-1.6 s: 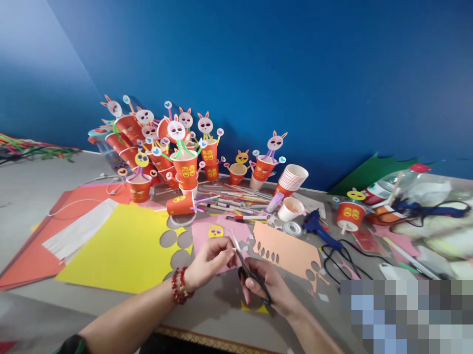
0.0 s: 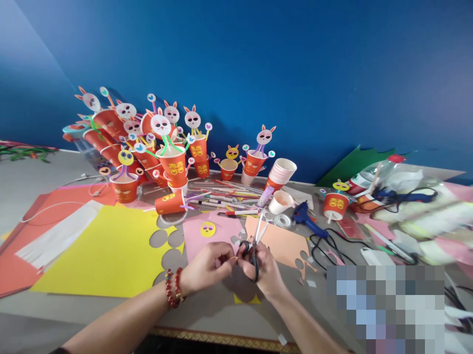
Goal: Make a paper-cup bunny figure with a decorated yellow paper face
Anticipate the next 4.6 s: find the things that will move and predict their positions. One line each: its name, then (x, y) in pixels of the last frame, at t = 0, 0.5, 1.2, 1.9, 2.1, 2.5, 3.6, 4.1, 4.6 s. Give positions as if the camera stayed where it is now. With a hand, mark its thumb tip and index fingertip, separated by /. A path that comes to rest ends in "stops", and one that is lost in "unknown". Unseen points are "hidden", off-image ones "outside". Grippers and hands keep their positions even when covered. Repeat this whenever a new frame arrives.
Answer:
black-handled scissors: (253, 250) (251, 252) (235, 257) (235, 257) (235, 257) (234, 258) (249, 245) (270, 231) (267, 234)
small peach paper ear: (234, 259) (235, 256) (227, 245) (226, 241) (225, 242) (225, 242) (224, 248) (254, 272) hidden
left hand: (234, 261)/(229, 269) (234, 255)/(233, 260) (228, 241)/(224, 246) (228, 238)/(222, 244) (228, 237)/(222, 244) (228, 237)/(223, 243) (228, 238)/(222, 244) (247, 276)/(240, 280) (253, 270)/(254, 272)
right hand: (234, 261)/(241, 253) (231, 265)/(240, 255) (232, 269)/(236, 269) (228, 269)/(241, 269) (228, 269)/(241, 269) (228, 267)/(240, 269) (238, 251)/(247, 252) (259, 231)/(261, 238) (257, 235)/(262, 241)

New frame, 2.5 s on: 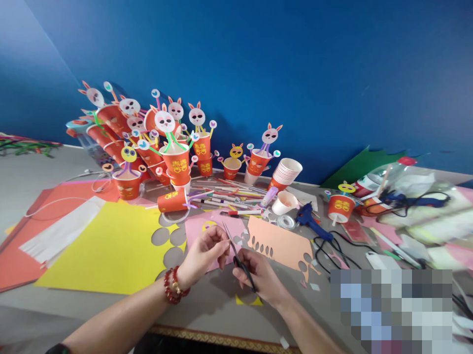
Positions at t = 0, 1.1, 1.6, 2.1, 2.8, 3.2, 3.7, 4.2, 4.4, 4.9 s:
black-handled scissors: (237, 259) (252, 246) (274, 233) (272, 235) (251, 250) (243, 255) (243, 254) (243, 254) (245, 253) (259, 246)
small peach paper ear: (228, 243) (227, 249) (257, 273) hidden hidden hidden hidden hidden hidden hidden
small peach paper ear: hidden hidden hidden hidden (237, 237) (233, 235) (233, 236) (234, 235) (235, 238) (244, 254)
left hand: (232, 238)/(226, 244) (231, 239)/(225, 245) (249, 277)/(243, 281) (255, 271)/(256, 273) (239, 236)/(232, 238) (237, 234)/(229, 239) (236, 234)/(228, 238) (236, 235)/(228, 239) (238, 236)/(230, 240) (248, 257)/(240, 260)
right hand: (231, 269)/(243, 270) (241, 252)/(250, 254) (263, 233)/(265, 240) (261, 236)/(266, 242) (244, 253)/(247, 260) (241, 262)/(243, 269) (241, 262)/(245, 268) (241, 262)/(245, 270) (242, 258)/(248, 264) (242, 256)/(248, 251)

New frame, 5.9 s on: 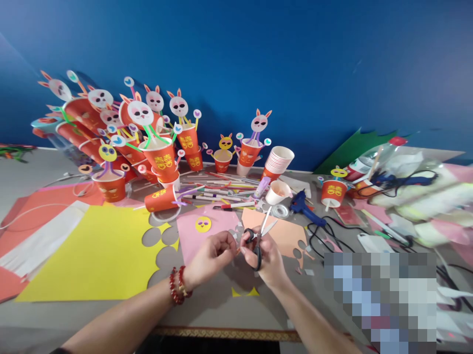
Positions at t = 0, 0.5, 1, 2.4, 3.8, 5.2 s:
black-handled scissors: (257, 239) (257, 240) (238, 246) (234, 253) (258, 241) (234, 252)
small peach paper ear: (239, 249) (237, 247) (224, 235) (219, 232) (238, 250) (222, 235)
left hand: (239, 252)/(234, 252) (238, 245)/(234, 250) (227, 231)/(222, 238) (225, 230)/(218, 236) (239, 253)/(234, 262) (225, 232)/(221, 242)
right hand: (237, 248)/(245, 242) (237, 249)/(244, 243) (232, 256)/(238, 260) (230, 263)/(239, 265) (239, 248)/(245, 241) (227, 263)/(239, 264)

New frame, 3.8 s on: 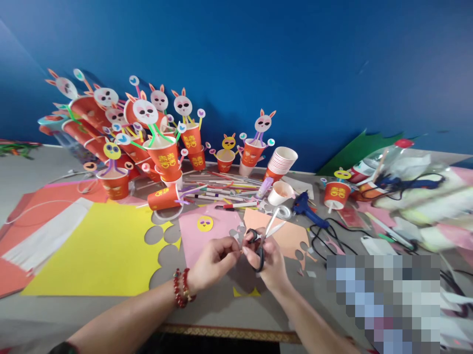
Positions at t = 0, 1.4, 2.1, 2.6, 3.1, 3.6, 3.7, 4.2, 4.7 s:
black-handled scissors: (261, 242) (235, 252) (234, 252) (233, 252) (233, 252) (244, 239) (248, 235) (269, 243) (272, 245)
small peach paper ear: (240, 250) (225, 234) (225, 231) (225, 231) (225, 231) (224, 233) (224, 232) (228, 231) (243, 253)
left hand: (242, 253)/(237, 261) (228, 232)/(223, 242) (226, 228)/(223, 241) (227, 228)/(224, 240) (227, 228)/(224, 240) (225, 227)/(225, 239) (225, 227)/(224, 239) (226, 226)/(225, 237) (246, 248)/(242, 259)
right hand: (242, 248)/(247, 241) (230, 262)/(241, 264) (228, 262)/(239, 263) (228, 262)/(239, 263) (228, 261)/(238, 263) (235, 244)/(241, 246) (237, 240)/(244, 241) (269, 247)/(277, 253) (273, 249)/(279, 254)

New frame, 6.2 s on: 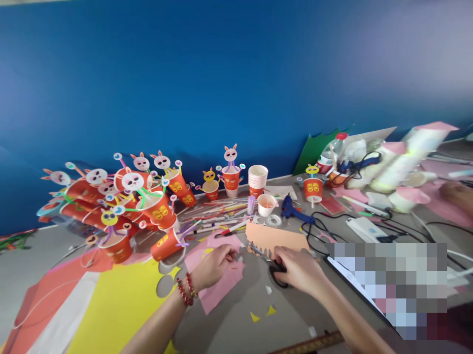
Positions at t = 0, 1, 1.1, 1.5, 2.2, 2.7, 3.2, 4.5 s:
round yellow paper face: (208, 253) (208, 253) (208, 253) (208, 253) (208, 253) (208, 253) (208, 253) (211, 267)
purple and white glue stick: (251, 205) (251, 205) (251, 205) (251, 205) (241, 283) (246, 275) (259, 273) (250, 275)
purple glue stick cap: hidden hidden hidden hidden (225, 258) (193, 243) hidden (236, 236)
left hand: (226, 258)/(238, 256) (210, 259)/(209, 250) (209, 259)/(210, 250) (210, 274)/(212, 262) (229, 263)/(231, 254) (191, 243)/(194, 246) (242, 238)/(246, 233) (208, 271)/(213, 265)
right hand: (281, 273)/(279, 264) (281, 273)/(279, 267) (278, 268)/(279, 264) (261, 214)/(262, 206) (228, 274)/(234, 271) (239, 281)/(242, 275) (254, 276)/(251, 267) (250, 271)/(246, 264)

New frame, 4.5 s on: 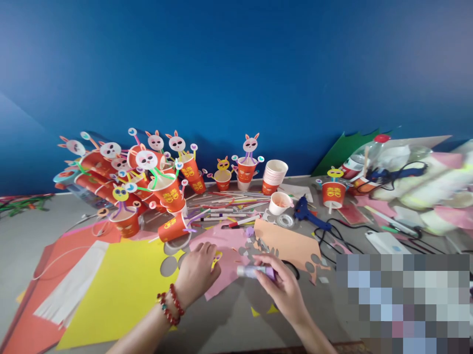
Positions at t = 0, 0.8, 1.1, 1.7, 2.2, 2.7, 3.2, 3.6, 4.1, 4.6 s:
round yellow paper face: (217, 258) (225, 258) (224, 260) (235, 266) (235, 266) (236, 259) (237, 257) (234, 256) (236, 256) (239, 258)
purple and white glue stick: (256, 272) (274, 291) (271, 284) (269, 286) (271, 289) (269, 276) (264, 280) (265, 276) (263, 280) (263, 284)
left hand: (213, 260)/(218, 256) (215, 269)/(226, 262) (224, 263)/(228, 265) (234, 273)/(242, 263) (238, 276)/(245, 264) (237, 273)/(245, 258) (236, 275)/(245, 257) (235, 276)/(241, 255) (235, 278)/(241, 257) (234, 280)/(242, 260)
right hand: (257, 270)/(253, 261) (262, 286)/(280, 291) (262, 275)/(274, 280) (262, 279)/(269, 277) (248, 277)/(253, 267) (251, 269)/(256, 268) (246, 270)/(251, 268) (246, 266)/(251, 266) (246, 269)/(250, 269) (247, 271)/(250, 269)

